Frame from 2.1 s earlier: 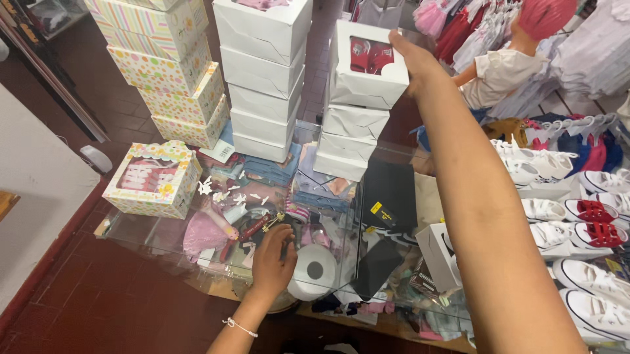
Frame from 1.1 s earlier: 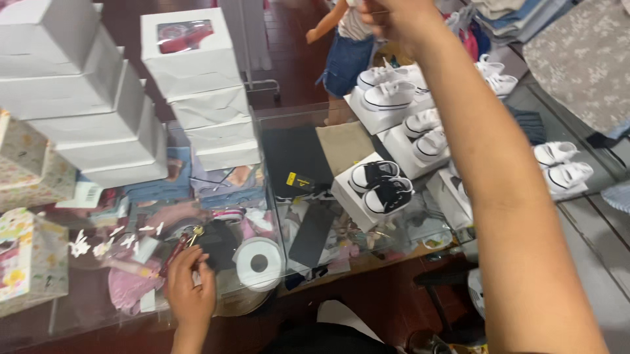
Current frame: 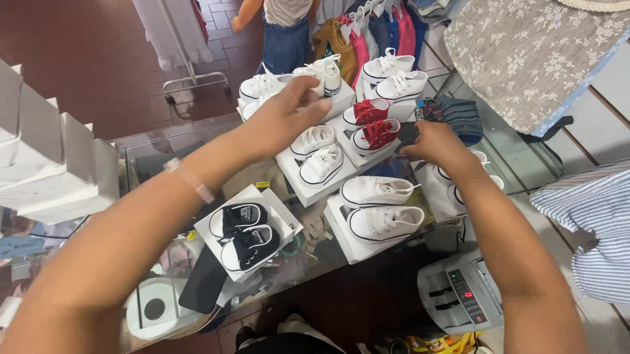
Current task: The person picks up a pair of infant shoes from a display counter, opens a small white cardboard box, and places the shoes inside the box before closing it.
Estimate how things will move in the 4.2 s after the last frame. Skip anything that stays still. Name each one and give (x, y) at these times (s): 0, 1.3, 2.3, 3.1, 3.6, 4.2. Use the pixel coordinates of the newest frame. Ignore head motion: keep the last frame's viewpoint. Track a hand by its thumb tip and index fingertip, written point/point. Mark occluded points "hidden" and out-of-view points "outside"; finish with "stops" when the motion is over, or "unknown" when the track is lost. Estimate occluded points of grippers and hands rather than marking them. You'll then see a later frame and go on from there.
red infant sneaker: (376, 136) (392, 90) outside outside (0, 299) outside
red infant sneaker: (365, 112) (380, 61) outside outside (61, 254) outside
small white window box: (369, 149) (373, 123) (58, 336) (58, 351) (83, 299) (66, 315)
left hand: (326, 106)/(315, 84) (386, 32)/(378, 75) (30, 274)/(56, 284) (22, 328)/(27, 280) (50, 317)/(18, 296) (22, 330)/(9, 296)
right hand: (401, 151)/(416, 138) (392, 132)/(388, 144) (93, 338)/(92, 345) (64, 321)/(60, 289) (159, 227)/(172, 221) (87, 319)/(100, 276)

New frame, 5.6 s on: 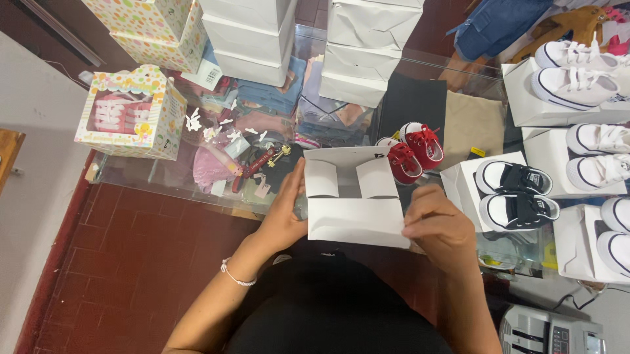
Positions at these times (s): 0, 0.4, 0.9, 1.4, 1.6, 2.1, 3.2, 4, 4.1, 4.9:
small white window box: (352, 197) (338, 203) (353, 196) (364, 215) (365, 218) (367, 210) (239, 87) (221, 71) (240, 62) (271, 93)
left hand: (324, 218)/(301, 161) (292, 202)/(314, 160) (330, 218)/(327, 163) (362, 166)/(361, 164) (369, 161)/(367, 156) (367, 159)/(368, 159) (232, 158)/(284, 139) (146, 103)/(191, 78) (173, 117)/(200, 88) (277, 101)/(246, 62)
right hand: (399, 228)/(400, 232) (367, 236)/(357, 237) (388, 168)/(385, 157) (377, 159)/(377, 160) (372, 163)/(369, 163) (388, 164)/(384, 157) (320, 110)/(316, 106) (289, 109)/(285, 113) (309, 101)/(307, 105) (295, 144)/(283, 146)

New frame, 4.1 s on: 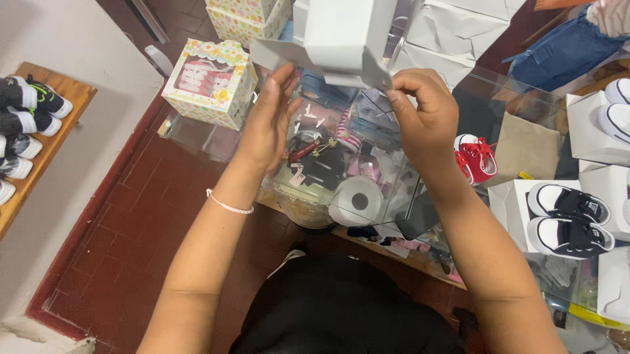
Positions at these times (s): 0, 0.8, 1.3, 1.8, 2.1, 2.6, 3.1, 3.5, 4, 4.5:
red infant sneaker: (473, 170) (473, 170) (473, 170) (473, 170) (473, 170) (473, 170) (473, 170) (465, 176) (498, 233) (520, 248)
small white window box: (340, 41) (357, 76) (331, 70) (393, 158) (389, 170) (392, 165) (397, 149) (400, 143) stops
left hand: (271, 81)/(287, 64) (348, 90)/(327, 49) (334, 69)/(324, 41) (290, 119)/(290, 101) (371, 154)/(372, 85) (357, 153)/(363, 127) (360, 145)/(376, 130) (315, 228)/(332, 227) (457, 266)/(461, 225) (458, 262)/(470, 248)
right hand: (392, 88)/(389, 92) (365, 129)/(354, 128) (358, 113)/(353, 115) (439, 117)/(429, 109) (421, 125)/(411, 118) (432, 155)/(448, 89) (490, 173)/(494, 155) (456, 206)/(462, 197) (483, 260)/(472, 253) (474, 259)/(469, 251)

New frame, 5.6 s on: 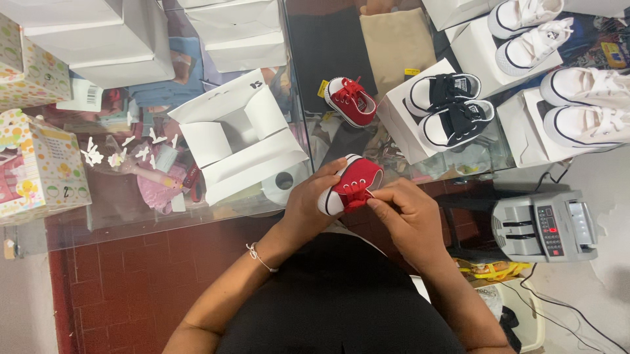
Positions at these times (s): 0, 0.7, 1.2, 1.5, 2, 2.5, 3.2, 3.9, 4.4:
red infant sneaker: (350, 186) (345, 163) stops
red infant sneaker: (350, 101) (348, 101) (365, 171) (379, 180) (368, 192) (366, 188) (368, 193) (371, 195) (350, 132)
left hand: (353, 203)/(337, 180) (324, 218)/(316, 185) (367, 198)/(343, 141) (373, 203)/(368, 182) (359, 193)/(368, 187) (360, 190)/(362, 181) (371, 206)/(366, 198) (356, 231)/(333, 168) (325, 203)/(329, 188)
right hand: (368, 197)/(366, 195) (366, 121)/(365, 111) (403, 184)/(397, 178) (393, 181)/(386, 170) (374, 193)/(375, 188) (386, 205)/(389, 201) (384, 203)/(388, 197) (394, 207)/(400, 198) (375, 142)/(368, 138)

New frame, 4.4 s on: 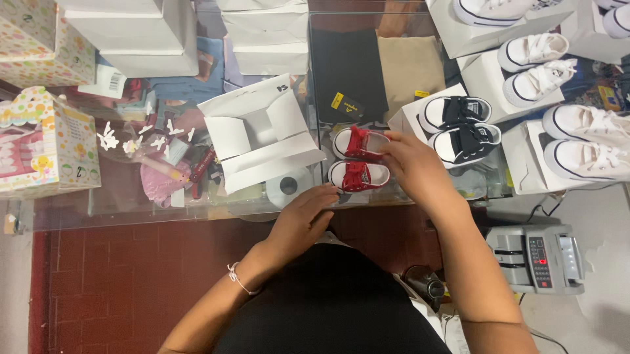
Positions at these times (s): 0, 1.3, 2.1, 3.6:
red infant sneaker: (358, 176) (345, 164) (296, 193) hidden
red infant sneaker: (362, 144) (328, 112) (263, 171) hidden
small white window box: (261, 133) (287, 179) (294, 193) (305, 163)
left hand: (332, 210)/(338, 195) (259, 186)/(269, 150) (272, 187)/(269, 138) (285, 203)/(261, 146)
right hand: (384, 156)/(378, 151) (356, 149)/(364, 131) (274, 178)/(289, 181) (329, 135)/(326, 129)

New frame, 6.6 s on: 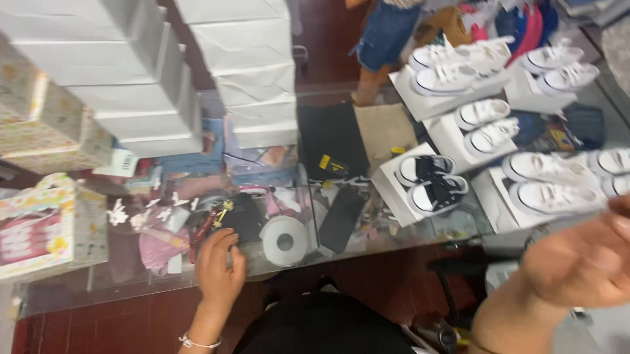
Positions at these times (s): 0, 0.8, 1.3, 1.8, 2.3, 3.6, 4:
black infant sneaker: (437, 194) (437, 194) (380, 212) (414, 210) (352, 245) (291, 210) (291, 210)
black infant sneaker: (425, 168) (425, 168) (425, 168) (425, 168) (425, 168) (351, 239) (355, 247)
left hand: (232, 247)/(234, 237) (238, 247)/(246, 243) (282, 255)/(291, 249) (302, 252)/(307, 244) (345, 258)/(337, 246) (340, 256)/(321, 229) (334, 258)/(337, 261)
right hand: (609, 259)/(614, 227) (420, 222)/(415, 201) (387, 224)/(385, 204) (424, 232)/(426, 232) (355, 245)/(355, 250) (379, 243)/(367, 230) (352, 245)/(347, 240)

